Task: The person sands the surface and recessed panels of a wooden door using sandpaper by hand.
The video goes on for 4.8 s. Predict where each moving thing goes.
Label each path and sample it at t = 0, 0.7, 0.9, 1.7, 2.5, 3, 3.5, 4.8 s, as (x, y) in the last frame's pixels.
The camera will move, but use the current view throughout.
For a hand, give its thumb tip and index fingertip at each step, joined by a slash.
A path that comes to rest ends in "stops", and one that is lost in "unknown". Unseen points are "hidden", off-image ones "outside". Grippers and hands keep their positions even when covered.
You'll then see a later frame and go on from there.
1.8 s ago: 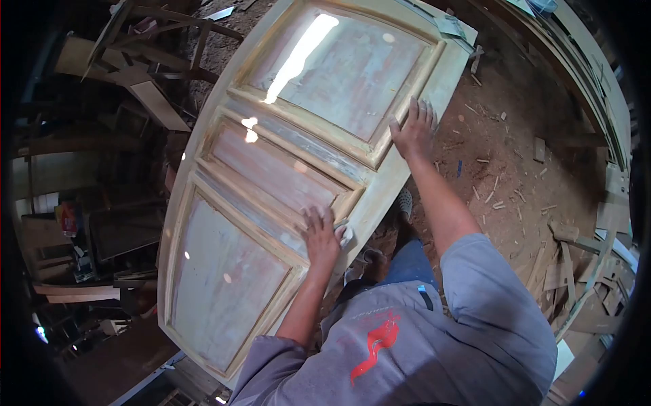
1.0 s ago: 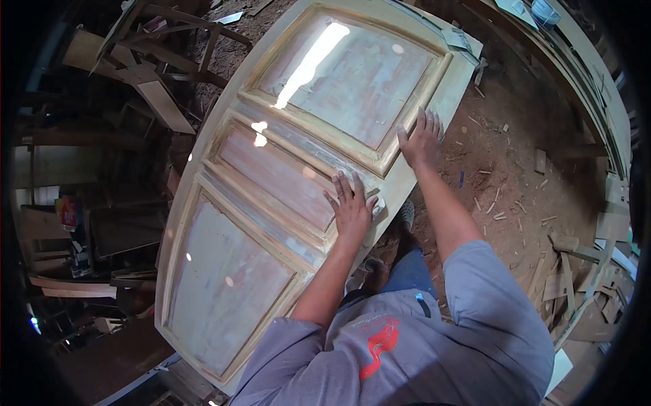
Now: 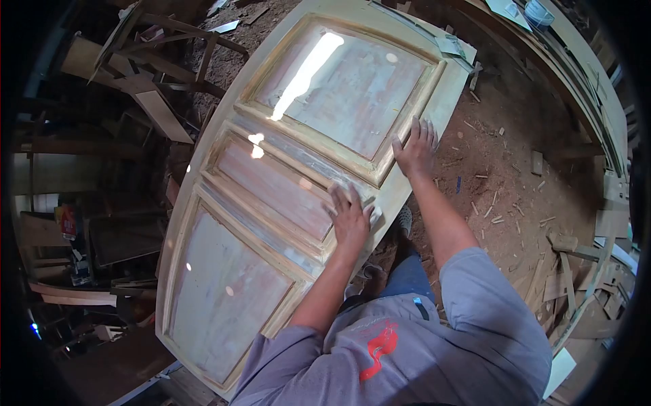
folded piece of sandpaper: (372, 213) (370, 214) (367, 220) (318, 272) (404, 262) (439, 204) (396, 188) (363, 190)
left hand: (372, 207)/(349, 184) (370, 206)/(348, 182) (367, 214)/(344, 192) (305, 279)/(306, 261) (367, 254)/(346, 233) (381, 236)/(367, 211) (376, 236)/(369, 206) (316, 236)/(303, 217)
right hand: (396, 136)/(417, 116) (395, 135)/(417, 115) (395, 135)/(418, 115) (396, 138)/(418, 117) (417, 275)/(418, 266) (439, 220)/(446, 215) (403, 198)/(400, 182) (344, 215)/(352, 187)

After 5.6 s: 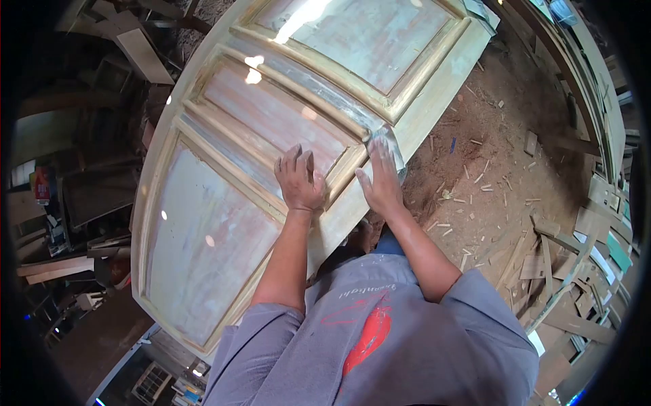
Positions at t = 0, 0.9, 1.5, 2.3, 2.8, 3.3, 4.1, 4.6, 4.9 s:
right hand: (358, 168)/(373, 141) (366, 140)/(371, 123) (370, 153)/(377, 133) (364, 147)/(370, 127) (368, 155)/(372, 140) (370, 146)/(373, 132) (369, 151)/(373, 135) stops

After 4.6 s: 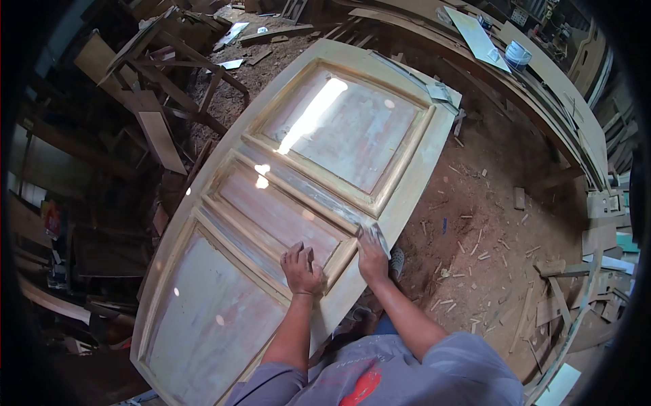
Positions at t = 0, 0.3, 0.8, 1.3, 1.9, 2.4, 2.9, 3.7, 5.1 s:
folded piece of sandpaper: (375, 234) (374, 238) (374, 238) (369, 225) (372, 229) (373, 234) (374, 241) (374, 234) (374, 266)
right hand: (358, 242)/(358, 228) (357, 244)/(358, 231) (360, 244)/(360, 230) (358, 236)/(359, 224) (359, 240)/(360, 225) (358, 240)/(359, 225) (360, 247)/(361, 232) (360, 243)/(360, 229) (374, 276)/(370, 265)

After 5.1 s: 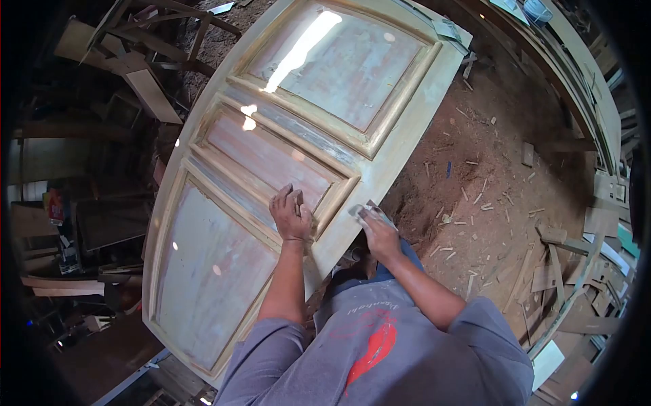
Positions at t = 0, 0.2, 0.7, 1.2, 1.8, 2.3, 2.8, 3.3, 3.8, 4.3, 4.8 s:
folded piece of sandpaper: (366, 212) (411, 203) (427, 202) (387, 184) (351, 185) (322, 229) (317, 236) (310, 238) (312, 241) (302, 223) (309, 226)
left hand: (305, 206)/(298, 191) (316, 201)/(306, 186) (368, 208)/(364, 180) (363, 213)/(353, 182) (308, 267)/(307, 246) (249, 263)/(234, 253) stops
right hand: (366, 223)/(362, 210) (405, 218)/(405, 211) (425, 214)/(424, 208) (389, 199)/(387, 188) (333, 216)/(332, 197) (310, 260)/(308, 232) (322, 245)/(317, 214) (317, 242)/(307, 223) (311, 246)/(315, 242) (305, 238)/(314, 230) (306, 236)/(308, 221)

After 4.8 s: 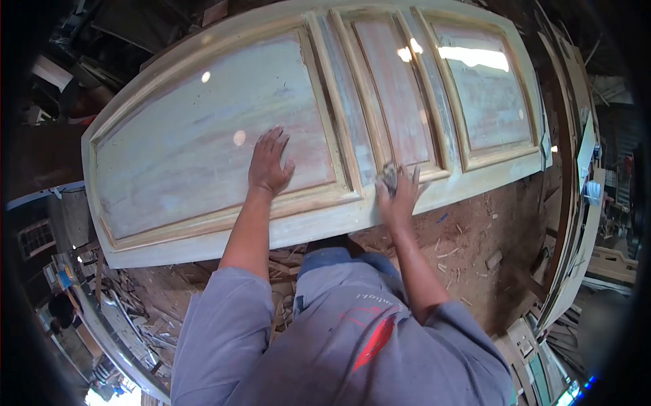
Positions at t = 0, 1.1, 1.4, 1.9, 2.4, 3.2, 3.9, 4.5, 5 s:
folded piece of sandpaper: (390, 177) (387, 156) (386, 160) (389, 173) (386, 164) (387, 162) (386, 164) (388, 173) (389, 172)

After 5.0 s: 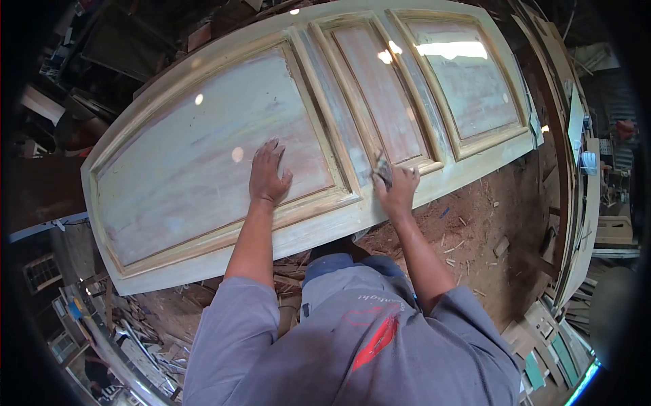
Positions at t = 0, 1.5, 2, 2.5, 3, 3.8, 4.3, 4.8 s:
folded piece of sandpaper: (384, 170) (386, 179) (377, 157) (381, 166) (388, 182) (380, 162) (424, 164) (416, 189)
right hand: (377, 178)/(386, 171) (379, 183)/(388, 169) (375, 171)/(386, 156) (376, 176)/(386, 162) (378, 180)/(387, 165) (374, 172)/(383, 158) (413, 167)/(415, 165) (409, 195)/(413, 191)

